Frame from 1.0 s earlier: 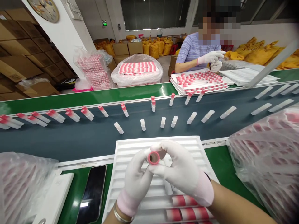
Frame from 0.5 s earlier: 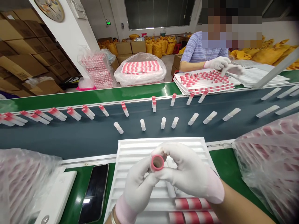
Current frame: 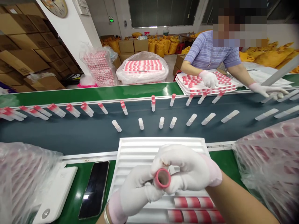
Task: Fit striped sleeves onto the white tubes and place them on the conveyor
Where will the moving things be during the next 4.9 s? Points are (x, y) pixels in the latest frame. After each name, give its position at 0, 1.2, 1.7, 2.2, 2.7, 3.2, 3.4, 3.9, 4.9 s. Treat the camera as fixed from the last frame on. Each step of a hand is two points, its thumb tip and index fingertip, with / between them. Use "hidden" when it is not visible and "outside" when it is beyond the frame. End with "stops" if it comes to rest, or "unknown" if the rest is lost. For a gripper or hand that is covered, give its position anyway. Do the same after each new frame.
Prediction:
pink and white sleeve: (163, 178) (164, 97) (161, 102) stops
pink and white sleeve: hidden hidden hidden hidden (186, 160) (165, 168) (162, 172) (159, 169) (164, 109)
white tube: (117, 126) (117, 126) (102, 123) (141, 150) (159, 161) (157, 175) hidden hidden (154, 114)
right hand: (164, 192)/(164, 184) (169, 99)/(170, 92) (170, 104)/(174, 98) unknown

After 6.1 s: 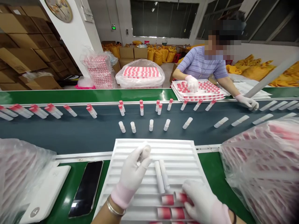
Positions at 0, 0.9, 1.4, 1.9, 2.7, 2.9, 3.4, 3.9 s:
pink and white sleeve: (181, 197) (164, 170) (152, 162) (151, 160) (157, 102) (155, 105) stops
white tube: (145, 151) (155, 174) hidden hidden (153, 107) (150, 110) stops
white tube: (122, 127) (122, 127) (122, 127) (122, 127) (105, 127) (100, 126) (135, 147) (140, 153)
left hand: (149, 156)/(147, 160) (158, 175)/(161, 177) (152, 165)/(154, 159) (155, 170)/(143, 146) (112, 130)/(108, 124) (106, 128)/(104, 125) (140, 152)/(140, 153) (144, 156)/(142, 161)
right hand: (191, 199)/(186, 199) (167, 171)/(163, 170) (152, 167)/(151, 159) (150, 166)/(153, 169) (157, 103)/(159, 102) (161, 107)/(164, 105) unknown

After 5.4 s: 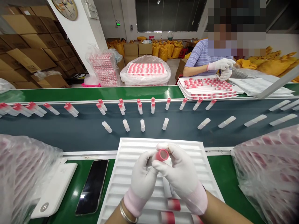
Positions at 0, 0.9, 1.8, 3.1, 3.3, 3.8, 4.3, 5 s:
pink and white sleeve: (162, 155) (146, 156) (155, 161) (156, 105) (152, 103) (151, 107) stops
white tube: (154, 159) hidden hidden (154, 111) (152, 109) (151, 112) stops
pink and white sleeve: hidden hidden hidden hidden hidden hidden (202, 195) (173, 177)
white tube: (143, 125) (143, 125) (143, 125) (143, 125) (118, 120) (130, 137) (159, 167) (165, 185)
left hand: (159, 161)/(158, 154) (152, 167)/(154, 169) (147, 168)/(153, 170) (126, 130)/(111, 125) (125, 127)/(120, 124) (138, 142)/(137, 143) (160, 165)/(159, 169) (169, 181)/(175, 174)
right hand: (155, 160)/(156, 156) (143, 169)/(148, 170) (145, 166)/(153, 170) (158, 108)/(163, 98) (153, 107)/(157, 99) (192, 174)/(193, 180) (204, 199)/(204, 202) (173, 184)/(176, 189)

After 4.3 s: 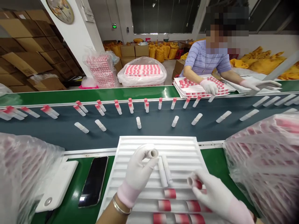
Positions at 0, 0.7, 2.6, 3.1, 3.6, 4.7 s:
pink and white sleeve: (194, 182) (168, 167) (146, 103) stops
white tube: (152, 154) (160, 171) (146, 109) stops
pink and white sleeve: hidden hidden hidden (206, 193) (188, 155) (165, 161)
white tube: (139, 123) (139, 123) (123, 123) (161, 145) (170, 154) hidden
left hand: (155, 155)/(153, 159) (163, 167)/(168, 161) (129, 123)/(127, 120) (163, 149)/(164, 148) (170, 158)/(172, 160) (163, 161)/(168, 161)
right hand: (196, 186)/(196, 188) (165, 169)/(167, 172) unknown

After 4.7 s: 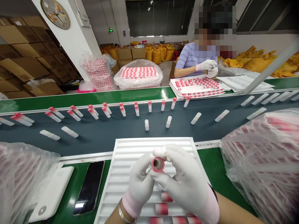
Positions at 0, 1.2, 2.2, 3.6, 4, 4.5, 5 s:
pink and white sleeve: (158, 164) (148, 105) (177, 108) (168, 133) (165, 135) (164, 139) (182, 129)
white tube: hidden (145, 110) (167, 108) (144, 143) (142, 146) (141, 146) (153, 135)
left hand: (157, 164)/(162, 164) (143, 130)/(131, 121) (151, 128)/(151, 123) (140, 153)/(140, 143) (142, 154)/(141, 144) (146, 154)/(148, 149) (139, 157)/(142, 148)
right hand: (155, 165)/(154, 156) (145, 103)/(148, 100) (176, 103)/(178, 105) (165, 131)/(168, 125) (161, 134)/(164, 130) (160, 141)/(162, 132) (179, 131)/(183, 118)

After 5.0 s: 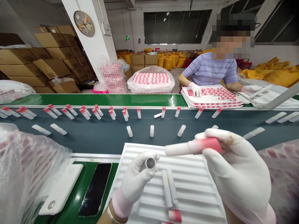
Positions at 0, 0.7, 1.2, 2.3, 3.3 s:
pink and white sleeve: (206, 146) (173, 160) (170, 171) (173, 110) (161, 111)
white tube: (178, 150) (156, 163) (153, 169) (168, 115) (160, 117)
white tube with pink sleeve: (158, 115) (158, 115) (158, 115) (158, 115) (137, 113)
left hand: (155, 168)/(156, 158) (153, 171)/(152, 156) (139, 158)/(141, 168) (127, 136)/(126, 130) (139, 117)/(138, 117)
right hand: (203, 148)/(207, 134) (170, 163)/(164, 156) (165, 172)/(166, 176) (170, 113)/(171, 112) (160, 114)/(166, 105)

